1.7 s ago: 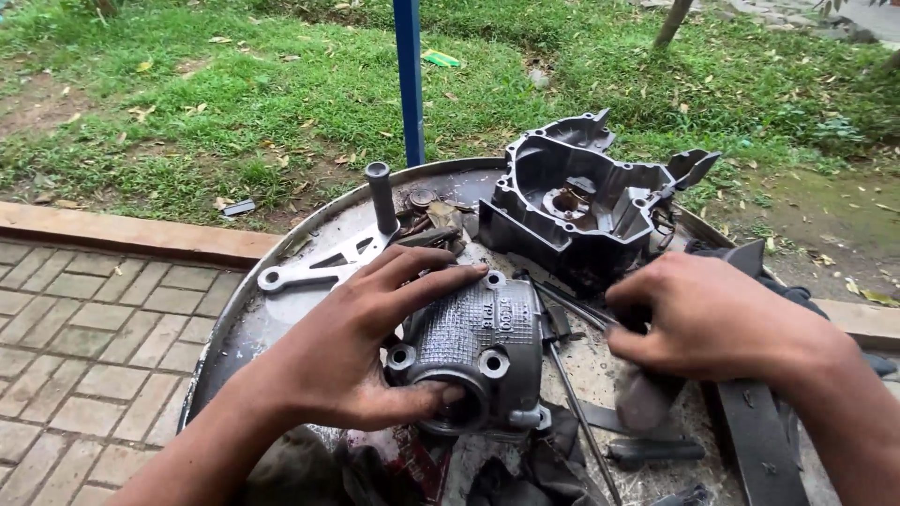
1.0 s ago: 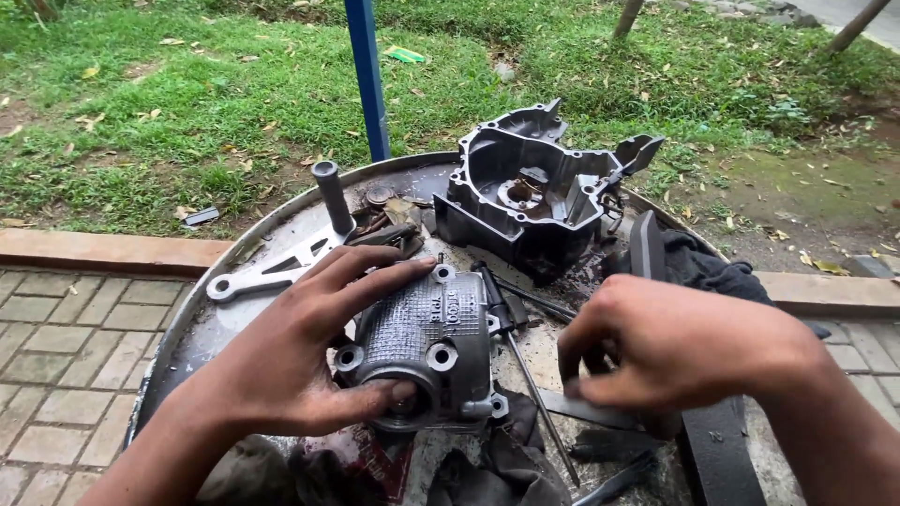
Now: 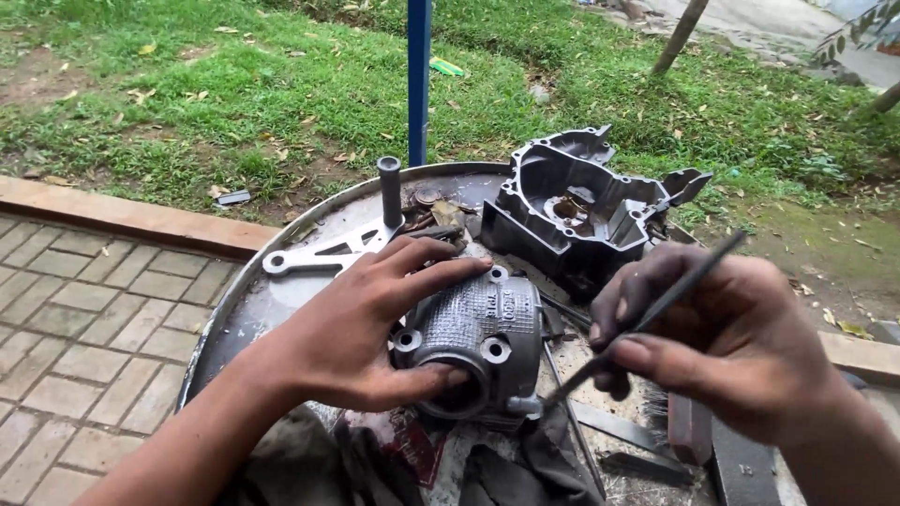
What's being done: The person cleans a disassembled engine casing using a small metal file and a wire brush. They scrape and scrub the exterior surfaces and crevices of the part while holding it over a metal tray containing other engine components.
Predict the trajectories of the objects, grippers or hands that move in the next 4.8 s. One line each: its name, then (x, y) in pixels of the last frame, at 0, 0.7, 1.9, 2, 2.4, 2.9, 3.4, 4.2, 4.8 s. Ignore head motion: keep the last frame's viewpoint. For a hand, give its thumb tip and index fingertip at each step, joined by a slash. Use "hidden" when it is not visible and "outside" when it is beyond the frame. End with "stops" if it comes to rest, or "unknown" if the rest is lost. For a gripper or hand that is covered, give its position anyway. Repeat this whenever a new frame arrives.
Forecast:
silver textured engine casing: (475, 335) (462, 312) (464, 311) (464, 310) (465, 308) (469, 303) (464, 296) stops
small metal file: (647, 316) (643, 386) (600, 448) (611, 416) (608, 433) (598, 424) (607, 380) (664, 358) (604, 404)
left hand: (460, 380)/(491, 263) (467, 357)/(455, 249) (467, 357)/(455, 253) (464, 357)/(458, 249) (465, 353)/(456, 252) (472, 346)/(455, 243) (478, 336)/(440, 242) stops
right hand: (629, 357)/(628, 323) (553, 379)/(583, 378) (517, 424)/(554, 426) (531, 391)/(568, 399) (545, 402)/(565, 397) (528, 390)/(530, 379) (540, 355)/(557, 359) (570, 329)/(585, 331) (543, 376)/(558, 373)

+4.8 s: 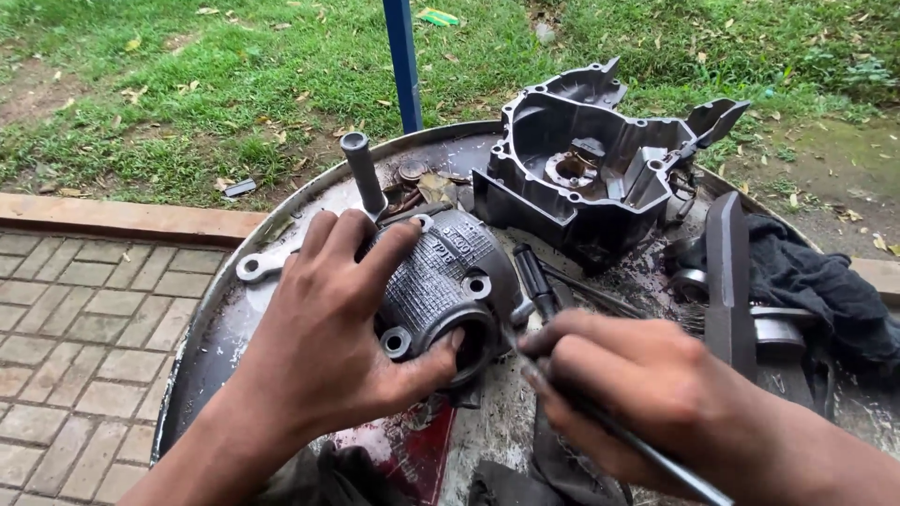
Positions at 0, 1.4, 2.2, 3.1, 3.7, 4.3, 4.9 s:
small metal file: (616, 426) (621, 442) (609, 412) (629, 363) (621, 374) (615, 392) (619, 375)
right hand: (539, 390)/(558, 383) (540, 409)/(548, 406) (540, 396)/(550, 398) (540, 342)/(549, 344) (530, 356)/(536, 343) (527, 369)/(526, 348) (527, 355)/(542, 355)

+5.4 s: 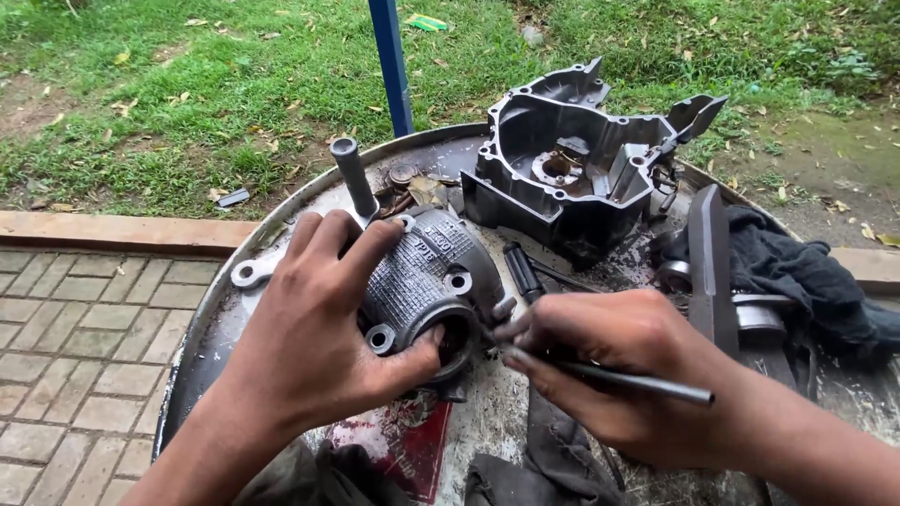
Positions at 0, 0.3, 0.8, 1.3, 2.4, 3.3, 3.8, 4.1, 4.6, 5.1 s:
small metal file: (598, 372) (616, 368) (621, 387) (637, 365) (672, 361) (599, 440) (608, 451) (588, 457) (604, 441) (609, 418)
left hand: (438, 341)/(402, 236) (437, 343)/(402, 235) (434, 345)/(401, 233) (435, 343)/(399, 237) (430, 355)/(409, 241) (427, 357)/(406, 246) (425, 360)/(404, 249) (432, 358)/(402, 253) (435, 355)/(401, 249) (444, 336)/(400, 237)
right hand: (510, 365)/(524, 364) (512, 357)/(512, 352) (514, 350)/(523, 341) (520, 342)/(517, 319) (548, 349)/(515, 324) (524, 405)/(565, 413) (536, 401)/(571, 418) (518, 417)/(562, 436) (531, 396)/(571, 409) (532, 376)/(576, 387)

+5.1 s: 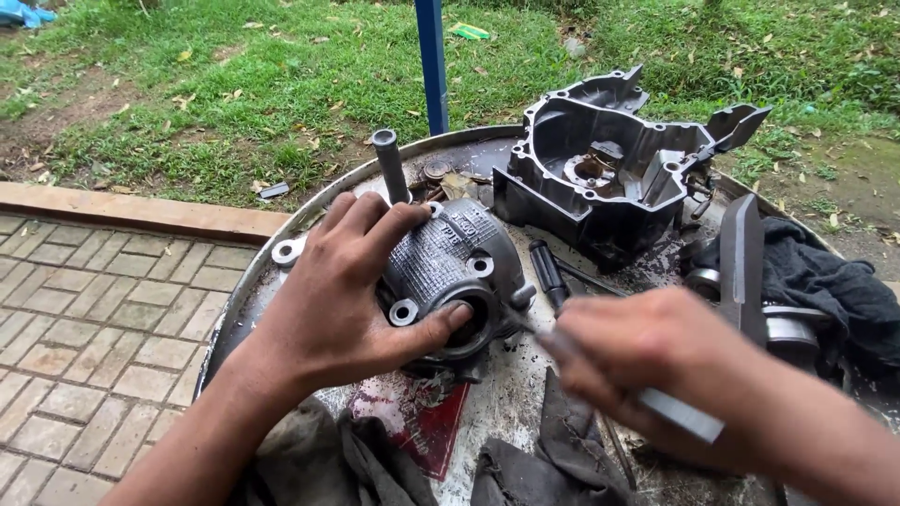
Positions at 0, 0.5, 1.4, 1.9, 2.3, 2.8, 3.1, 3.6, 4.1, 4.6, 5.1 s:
small metal file: (616, 377) (611, 399) (604, 383) (676, 274) (671, 287) stops
dark folded sandpaper strip: hidden hidden hidden (685, 458) (685, 458) (654, 438) (665, 462) (503, 300) (486, 281) (481, 287) (474, 325)
left hand: (465, 317)/(431, 221) (457, 304)/(426, 215) (459, 306)/(427, 215) (459, 311)/(422, 222) (459, 308)/(424, 222) (447, 306)/(424, 215) (415, 279)/(424, 215) (442, 282)/(417, 224) (436, 282)/(416, 241) (432, 278)/(420, 233) (432, 282)/(421, 233)
right hand: (548, 360)/(590, 377) (544, 400)/(553, 396) (558, 377)/(592, 389) (657, 284)/(721, 188) (646, 421)/(670, 409) (683, 464)/(690, 429) (637, 486)/(690, 448) (513, 323)/(506, 290) (496, 299)/(493, 282) (498, 300)/(484, 283) (498, 338)/(473, 316)

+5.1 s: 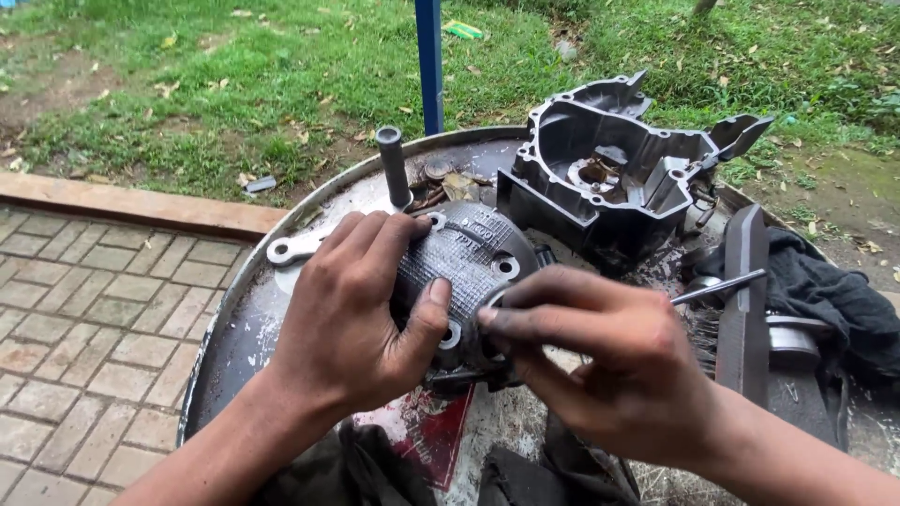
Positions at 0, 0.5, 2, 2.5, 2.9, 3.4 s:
dark folded sandpaper strip: (492, 335) (492, 338) (528, 312) (530, 304) (548, 315) (545, 318)
right hand: (511, 346)/(486, 323) (510, 353)/(487, 328) (526, 304)/(529, 296) (523, 301)/(521, 293) (540, 306)/(535, 300) (535, 310)/(526, 298)

